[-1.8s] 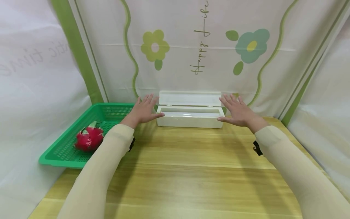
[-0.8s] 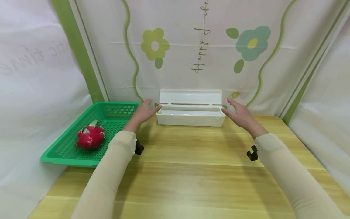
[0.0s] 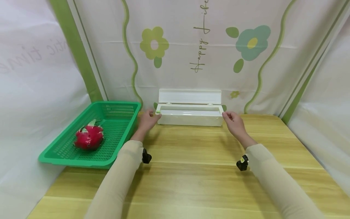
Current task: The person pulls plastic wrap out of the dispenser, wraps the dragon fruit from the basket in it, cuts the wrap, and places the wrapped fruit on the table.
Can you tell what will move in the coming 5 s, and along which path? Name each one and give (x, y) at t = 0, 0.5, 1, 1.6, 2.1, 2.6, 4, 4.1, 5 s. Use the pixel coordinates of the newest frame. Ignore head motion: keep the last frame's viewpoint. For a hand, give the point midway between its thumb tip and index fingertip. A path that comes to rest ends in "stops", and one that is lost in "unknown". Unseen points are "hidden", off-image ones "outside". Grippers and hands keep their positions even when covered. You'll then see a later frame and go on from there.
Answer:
left hand: (156, 113) (157, 118) (159, 120) (164, 121) (165, 122) (165, 123) (164, 124) stops
right hand: (225, 113) (224, 119) (220, 122) (216, 122) (214, 123) (213, 123) (214, 124) stops

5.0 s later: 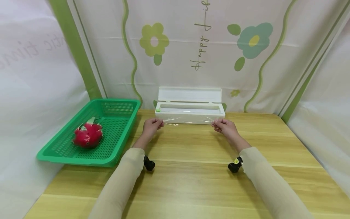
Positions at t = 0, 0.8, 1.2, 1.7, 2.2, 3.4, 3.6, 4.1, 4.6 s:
left hand: (162, 121) (161, 117) (161, 117) (160, 117) (159, 117) (156, 117) (156, 117) (155, 118) (152, 121)
right hand: (216, 122) (216, 119) (217, 119) (218, 118) (220, 118) (227, 120) (228, 120) (232, 122) (235, 125)

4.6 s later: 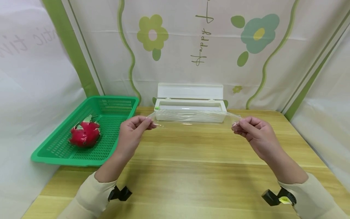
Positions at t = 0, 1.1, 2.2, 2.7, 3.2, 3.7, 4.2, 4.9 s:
clear plastic wrap sheet: (192, 118) (194, 125) (193, 139) (192, 143) (191, 145) stops
left hand: (151, 121) (152, 132) (154, 157) (155, 165) (155, 171) (155, 173) (160, 162) (161, 162)
right hand: (240, 125) (241, 138) (233, 156) (227, 169) (226, 176) (224, 176) (222, 161) (221, 159)

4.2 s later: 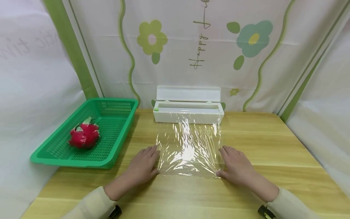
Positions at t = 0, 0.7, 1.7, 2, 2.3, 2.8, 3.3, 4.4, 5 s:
left hand: (159, 163) (159, 162) (159, 163) (157, 161) (150, 152) (125, 134) (101, 122) (87, 130) (87, 135)

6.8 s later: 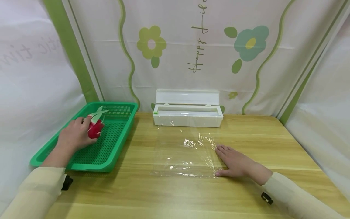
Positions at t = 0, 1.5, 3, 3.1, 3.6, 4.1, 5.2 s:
red dragon fruit: (90, 128) (96, 121) (132, 118) (135, 117) (148, 118) (163, 124) (184, 131)
left hand: (91, 129) (97, 124) (133, 122) (136, 122) (149, 122) (164, 128) (186, 136)

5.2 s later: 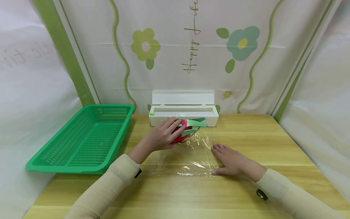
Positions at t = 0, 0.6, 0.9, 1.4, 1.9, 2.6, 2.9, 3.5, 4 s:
red dragon fruit: (178, 131) (180, 133) (181, 135) (182, 136) (183, 136) (185, 137) stops
left hand: (181, 135) (181, 138) (183, 139) (183, 141) (183, 140) (186, 141) (188, 143) (189, 146) (185, 146)

